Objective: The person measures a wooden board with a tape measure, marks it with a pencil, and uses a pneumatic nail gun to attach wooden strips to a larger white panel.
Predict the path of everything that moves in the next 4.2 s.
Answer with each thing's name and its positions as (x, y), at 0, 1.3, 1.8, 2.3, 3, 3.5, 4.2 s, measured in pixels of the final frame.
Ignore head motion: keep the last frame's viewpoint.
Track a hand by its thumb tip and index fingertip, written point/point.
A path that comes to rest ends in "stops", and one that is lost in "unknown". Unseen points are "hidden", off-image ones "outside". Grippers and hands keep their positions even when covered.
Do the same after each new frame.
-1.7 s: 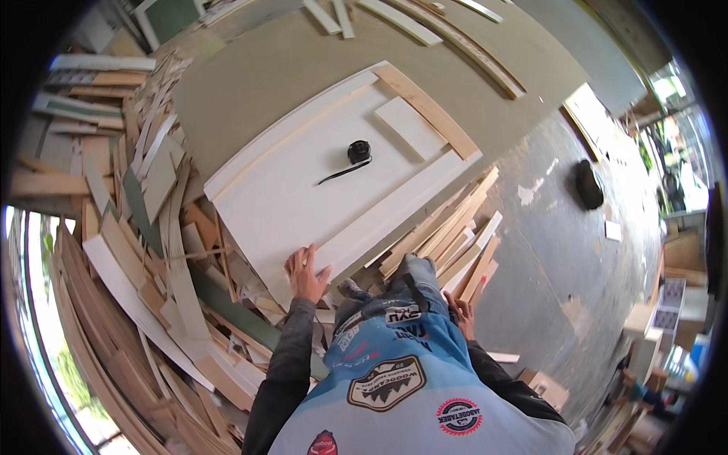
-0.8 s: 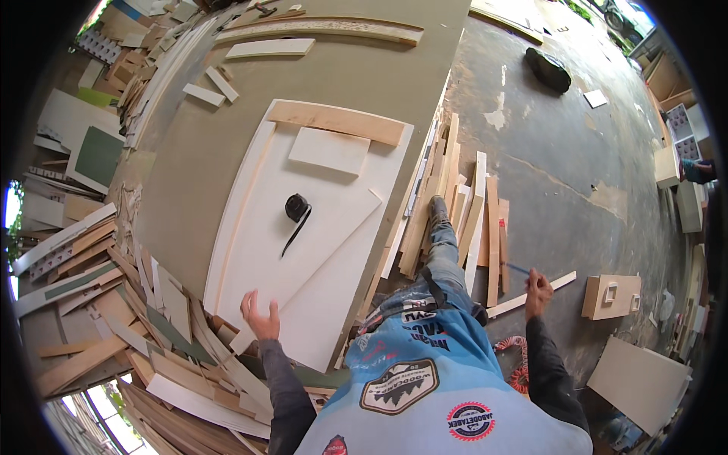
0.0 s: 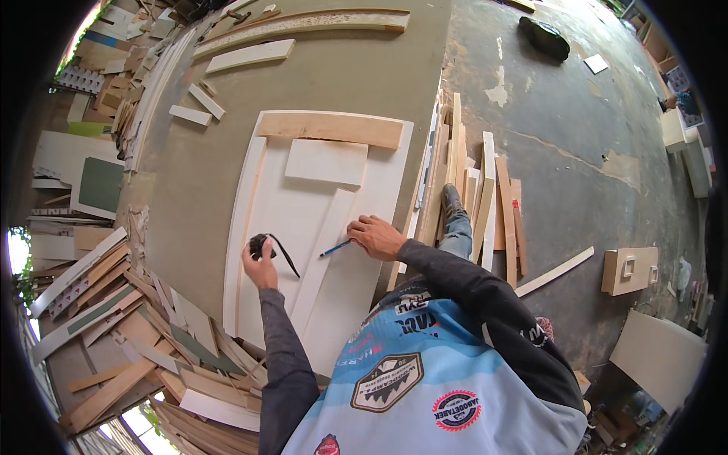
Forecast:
black tape measure: (260, 246) (380, 197) (393, 177) (371, 163) (368, 163) (368, 164) hidden
blue pencil: (336, 247) (402, 188) (416, 167) (414, 163) (441, 163) (423, 165) (422, 165)
left hand: (268, 240)/(256, 240) (379, 191)/(372, 205) (406, 179)/(397, 175) (387, 165)/(369, 159) stops
right hand: (354, 241)/(352, 238) (395, 193)/(397, 199) (404, 178)/(401, 183) (410, 171)/(411, 184) (418, 157)/(411, 164) (399, 163)/(403, 166) (399, 164)/(403, 166)

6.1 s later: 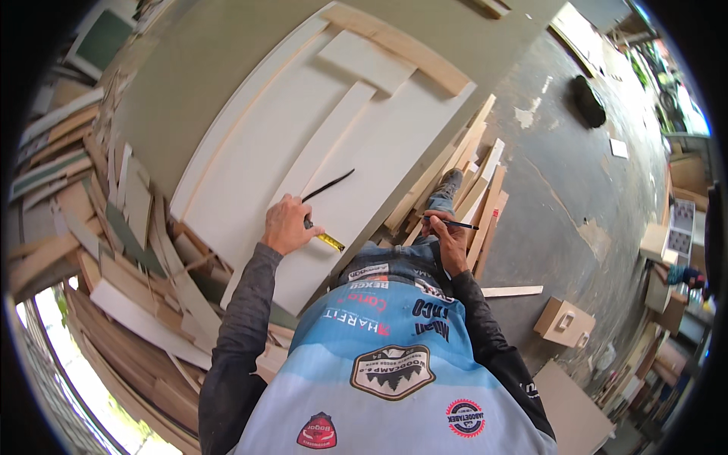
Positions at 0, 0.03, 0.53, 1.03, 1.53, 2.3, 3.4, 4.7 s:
black tape measure: (307, 223) (304, 229) (298, 253) (295, 266) (296, 266) (297, 266) hidden (273, 225)
blue pencil: (454, 223) (449, 227) (356, 265) (332, 272) (332, 271) (332, 271) (334, 271) (404, 209)
left hand: (322, 233)/(306, 224) (319, 236)/(303, 227) (311, 256)/(298, 246) (307, 264)/(296, 253) stops
right hand: (434, 218)/(427, 214) (429, 222)/(421, 219) (343, 272)/(337, 267) (328, 278)/(323, 273) (325, 277)/(322, 273) (325, 277)/(321, 273) (327, 277)/(321, 273) (399, 218)/(392, 213)

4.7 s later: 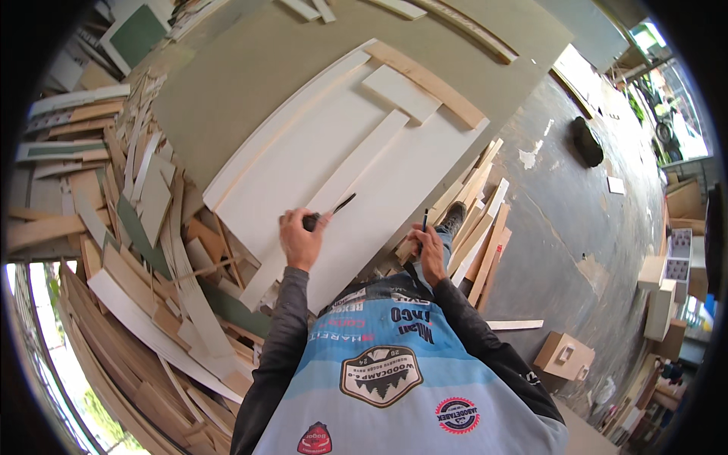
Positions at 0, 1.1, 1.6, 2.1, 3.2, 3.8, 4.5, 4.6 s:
long white wooden strip: (336, 191) (334, 177) (381, 191) (396, 178) (383, 198) (380, 201) stops
black tape measure: (311, 221) (275, 174) stops
blue pencil: (425, 223) hidden hidden hidden (439, 201) hidden hidden hidden
left hand: (330, 216)/(311, 216) (315, 229)/(300, 209) (367, 230)/(354, 208) (375, 217)/(365, 195) (303, 301)/(285, 274) (303, 300)/(286, 281) stops
right hand: (420, 231)/(413, 227) (435, 320)/(424, 327) (448, 303)/(433, 307) (447, 302)/(434, 306) (397, 230)/(390, 204) (372, 228)/(369, 197) unknown

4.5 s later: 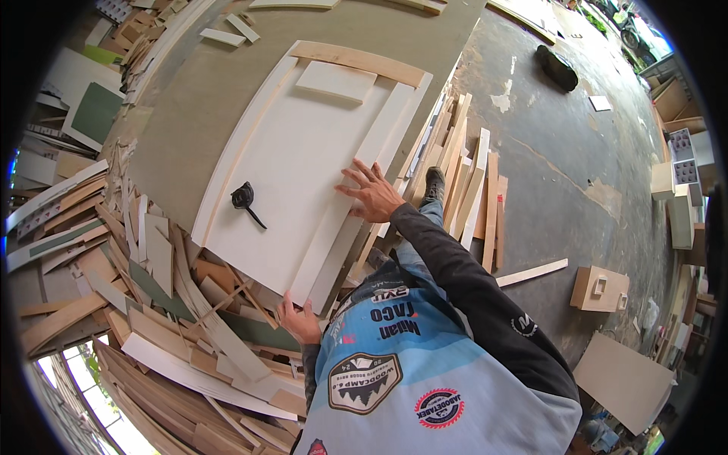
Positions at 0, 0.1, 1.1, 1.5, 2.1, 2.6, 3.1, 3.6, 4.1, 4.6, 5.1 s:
left hand: (308, 304)/(288, 291) (308, 303)/(288, 291) (312, 306)/(293, 296) (314, 308)/(294, 298) (318, 308)/(298, 298) (302, 305)/(284, 294) (330, 283)/(310, 267) (434, 259)/(435, 237) (485, 261)/(485, 254) (579, 305)/(579, 301) (577, 316)/(575, 313)

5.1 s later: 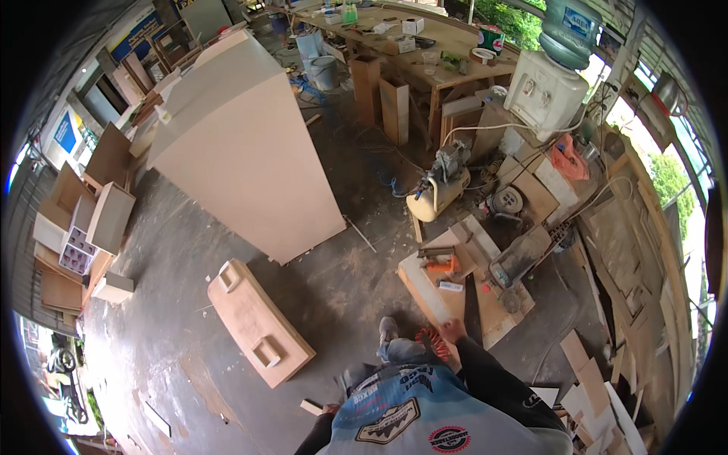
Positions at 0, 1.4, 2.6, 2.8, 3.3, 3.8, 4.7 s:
blue air blow gun: hidden (297, 78) (297, 78) (297, 78) (297, 78) (296, 77) (291, 51)
blue coiled air hose: (307, 91) (307, 91) (307, 91) (307, 91) (307, 91) (315, 92) (307, 66)
left hand: (340, 403)/(340, 404) (355, 228)/(359, 235) (291, 80)/(291, 85) (291, 75)/(291, 80) (283, 70)/(275, 78) (272, 73)/(265, 76) (277, 62)/(277, 61)
right hand: (436, 328)/(440, 328) (398, 147)/(397, 147) (342, 75)/(344, 77) (335, 79)/(337, 80) (299, 64)/(301, 66) (299, 84)/(302, 84) (291, 59)/(294, 60)

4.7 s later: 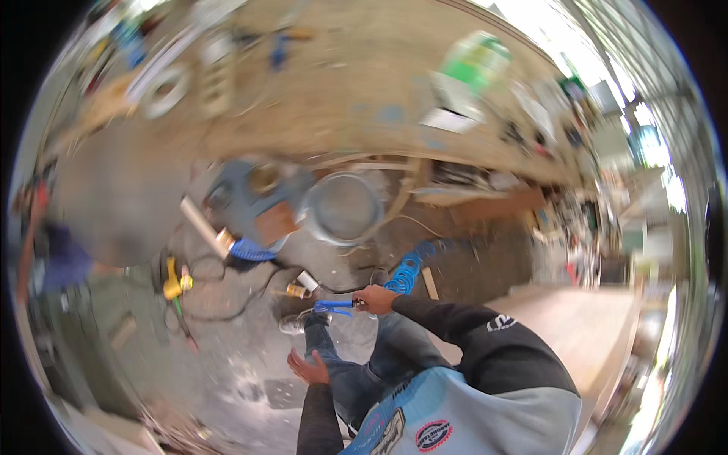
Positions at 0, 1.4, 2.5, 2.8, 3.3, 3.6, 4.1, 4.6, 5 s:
blue air blow gun: (332, 307) (617, 230) (564, 153) (560, 157) (609, 189) hidden hidden hidden hidden
blue coiled air hose: (404, 274) (536, 252) (628, 284) (623, 279) (602, 269) (620, 270) (592, 289) (574, 294) (575, 292)
left hand: (317, 352)/(291, 348) (588, 230)/(592, 225) (546, 145)/(547, 138) (543, 149)/(542, 138) (592, 204)/(595, 197) (608, 215)/(610, 211) (596, 228)/(596, 227) (575, 251)/(574, 251) (555, 244)/(551, 241)
right hand: (359, 310)/(356, 302) (589, 241)/(584, 240) (664, 309)/(666, 304) (660, 299)/(660, 294) (644, 270)/(641, 267) (650, 270)/(649, 270) (619, 285)/(618, 285) (589, 285)/(587, 287) (588, 288)/(588, 290)

